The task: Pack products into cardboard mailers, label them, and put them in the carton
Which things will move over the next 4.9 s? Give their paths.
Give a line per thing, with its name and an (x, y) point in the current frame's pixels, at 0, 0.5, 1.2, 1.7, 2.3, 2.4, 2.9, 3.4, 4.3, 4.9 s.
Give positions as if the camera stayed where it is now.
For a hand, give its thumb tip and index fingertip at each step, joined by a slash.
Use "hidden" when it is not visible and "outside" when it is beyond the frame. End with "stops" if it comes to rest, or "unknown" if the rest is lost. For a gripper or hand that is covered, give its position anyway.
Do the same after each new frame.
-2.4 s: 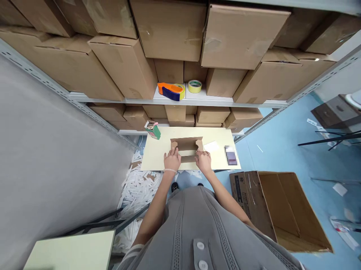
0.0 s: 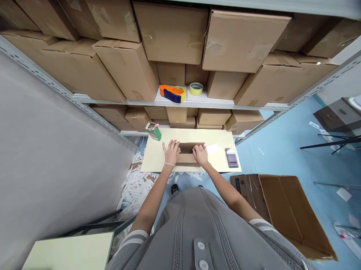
orange and blue tape dispenser: (173, 94) (173, 94) (173, 94) (173, 94) (169, 93) (169, 92) (198, 142) (196, 149) (195, 149) (186, 149)
left hand: (179, 151)/(180, 143) (180, 151)/(180, 150) (189, 159)/(189, 150) (189, 159)/(189, 150) (187, 160)/(189, 150) (187, 160)/(189, 150) (187, 158)/(189, 150) (185, 156)/(188, 150) unknown
right hand: (194, 149)/(194, 151) (195, 150)/(194, 150) (193, 152)/(193, 154) (184, 114)/(184, 115) (169, 96)/(174, 94) (170, 94)/(174, 94) (198, 127)/(204, 137) (198, 138)/(201, 146) (197, 138)/(200, 145) (187, 139)/(192, 145)

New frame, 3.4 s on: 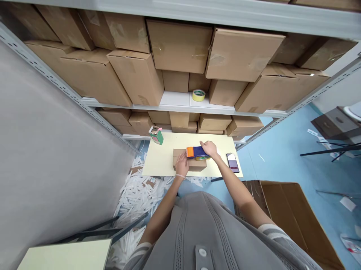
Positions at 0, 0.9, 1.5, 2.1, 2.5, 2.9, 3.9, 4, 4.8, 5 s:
orange and blue tape dispenser: (198, 152) (197, 153) (188, 153) (184, 154) (183, 154) (183, 154) (184, 154) (184, 154) (226, 157) (224, 158)
right hand: (200, 142)/(203, 150) (200, 142)/(202, 149) (190, 142)/(194, 148) (184, 144)/(190, 148) (183, 144)/(188, 147) (184, 144)/(188, 147) (185, 144)/(189, 147) (186, 145)/(190, 147) (227, 148)/(232, 155) (226, 149)/(230, 155)

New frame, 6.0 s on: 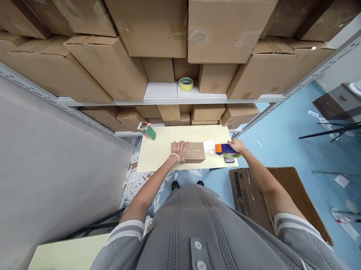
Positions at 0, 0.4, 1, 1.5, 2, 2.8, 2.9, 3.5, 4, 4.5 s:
orange and blue tape dispenser: (227, 149) (213, 150) (216, 147) (220, 143) (178, 98) (163, 92) stops
right hand: (227, 141)/(231, 147) (214, 142)/(216, 145) unknown

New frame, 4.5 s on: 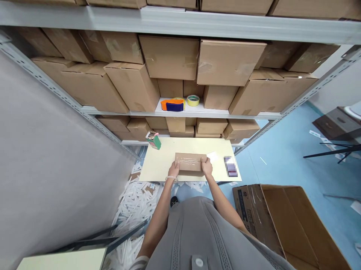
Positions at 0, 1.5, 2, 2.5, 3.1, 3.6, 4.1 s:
small brown cardboard mailer box: (191, 164) (191, 164) (186, 166) (173, 177) outside outside outside
left hand: (179, 161)/(178, 162) (169, 159)/(169, 162) (163, 162)/(165, 167) (145, 181)/(149, 184) outside unknown
right hand: (203, 158)/(204, 158) (213, 160)/(213, 163) (206, 164)/(207, 166) (192, 167)/(194, 171) (141, 231)/(146, 229) outside outside

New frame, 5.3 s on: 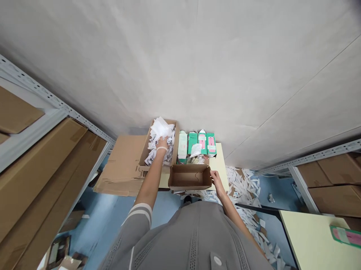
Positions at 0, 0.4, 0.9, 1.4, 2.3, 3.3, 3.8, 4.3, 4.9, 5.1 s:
wad of white paper scraps: hidden hidden hidden hidden (161, 146) (185, 179) stops
white paper strip: hidden hidden hidden hidden hidden hidden hidden (156, 157) (154, 155) (176, 169)
left hand: (169, 146)/(168, 138) (168, 152)/(168, 147) (163, 150)/(162, 145) (164, 150)/(163, 147) (168, 149)/(168, 144) (185, 186)/(186, 179) (169, 167)/(170, 162) (159, 158)/(162, 154) (151, 158)/(156, 155) (171, 173)/(174, 172)
right hand: (211, 171)/(212, 175) (207, 173)/(211, 175) (206, 174)/(211, 176) (205, 175)/(209, 178) (204, 176)/(207, 178) stops

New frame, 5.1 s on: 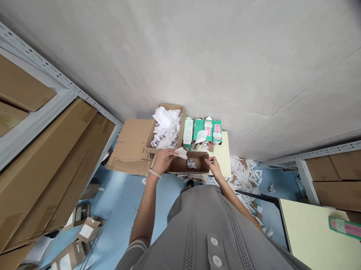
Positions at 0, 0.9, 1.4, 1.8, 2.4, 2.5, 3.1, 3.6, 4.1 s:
small brown cardboard mailer box: (189, 163) (188, 164) (206, 168) (266, 213) outside outside outside outside outside
wad of white paper scraps: (191, 164) (191, 164) (208, 166) (267, 209) outside outside outside outside outside
white paper strip: (180, 153) (179, 166) (197, 164) (253, 202) outside outside outside outside outside
left hand: (176, 156)/(179, 155) (167, 164)/(170, 154) (187, 161)/(188, 153) (243, 192)/(243, 182) outside outside outside outside outside
right hand: (206, 159)/(209, 161) (205, 162)/(208, 164) (223, 174)/(226, 171) (290, 234)/(290, 226) outside outside outside outside outside

